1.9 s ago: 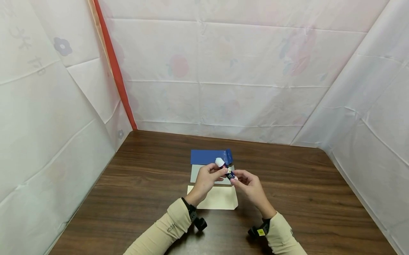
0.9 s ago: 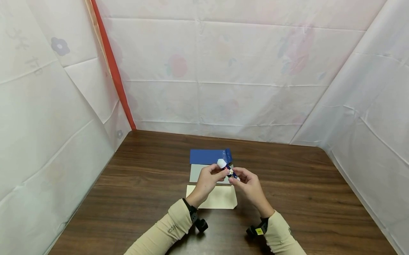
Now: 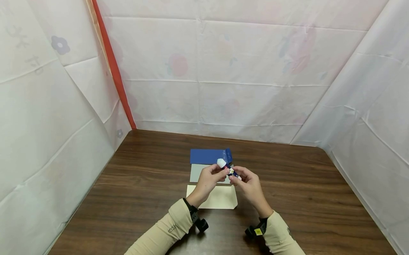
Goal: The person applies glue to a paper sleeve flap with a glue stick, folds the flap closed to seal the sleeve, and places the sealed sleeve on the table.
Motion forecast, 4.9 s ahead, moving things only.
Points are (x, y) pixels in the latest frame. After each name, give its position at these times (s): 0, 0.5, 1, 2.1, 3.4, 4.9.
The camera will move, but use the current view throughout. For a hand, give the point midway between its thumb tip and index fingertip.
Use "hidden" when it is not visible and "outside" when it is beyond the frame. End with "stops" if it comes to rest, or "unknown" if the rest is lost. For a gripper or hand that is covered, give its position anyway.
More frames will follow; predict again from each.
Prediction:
left hand: (223, 170) (224, 170) (221, 170) (217, 178) (213, 188) (209, 199)

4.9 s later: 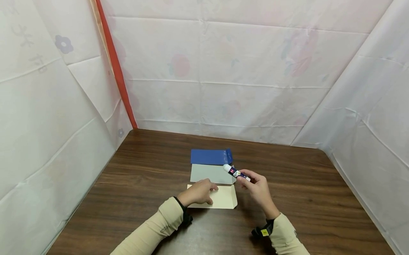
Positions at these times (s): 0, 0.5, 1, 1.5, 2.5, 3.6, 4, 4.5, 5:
dark blue and white glue stick: (236, 174) (237, 174) (237, 174) (237, 175) (236, 182) (236, 184) (235, 187) (236, 189) (235, 185)
right hand: (233, 176) (233, 176) (234, 175) (234, 176) (231, 182) (228, 185) (227, 187) (228, 190) (227, 185)

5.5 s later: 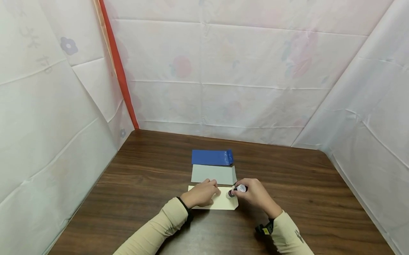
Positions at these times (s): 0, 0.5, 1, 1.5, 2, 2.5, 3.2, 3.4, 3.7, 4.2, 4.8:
dark blue and white glue stick: (236, 191) (238, 200) (238, 195) (239, 200) (237, 189) (236, 192) (238, 200) (238, 197) (238, 193) (239, 190) (242, 186)
right hand: (228, 192) (229, 200) (229, 196) (230, 201) (228, 190) (228, 193) (228, 201) (229, 198) (229, 193) (231, 189) (235, 186)

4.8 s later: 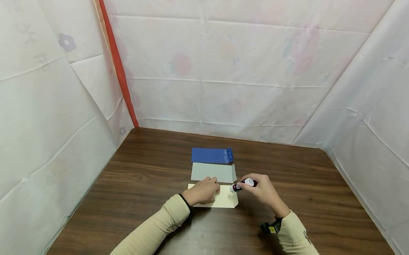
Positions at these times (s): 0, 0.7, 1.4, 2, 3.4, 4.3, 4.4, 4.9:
dark blue and white glue stick: (242, 185) (246, 181) (249, 180) (252, 180) stops
left hand: (209, 198) (210, 195) (215, 194) (214, 196) (226, 194) (225, 196) (224, 196) (220, 199)
right hand: (234, 185) (240, 181) (243, 179) (246, 179) stops

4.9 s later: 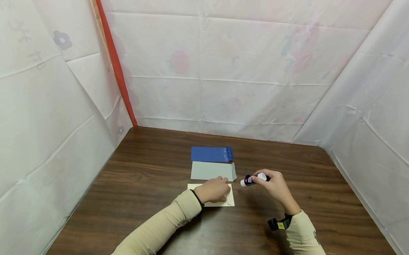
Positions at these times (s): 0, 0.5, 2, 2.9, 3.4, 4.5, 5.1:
left hand: (219, 198) (222, 195) (224, 194) (224, 193) (223, 203) (227, 199) (228, 201)

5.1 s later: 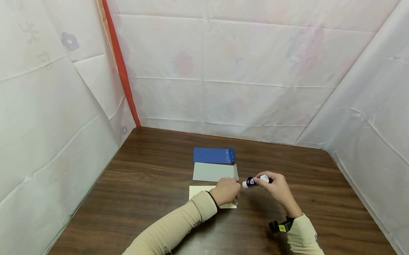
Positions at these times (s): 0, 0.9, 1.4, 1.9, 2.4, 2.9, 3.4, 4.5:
left hand: (230, 202) (228, 204) (229, 194) (229, 202) (227, 198) stops

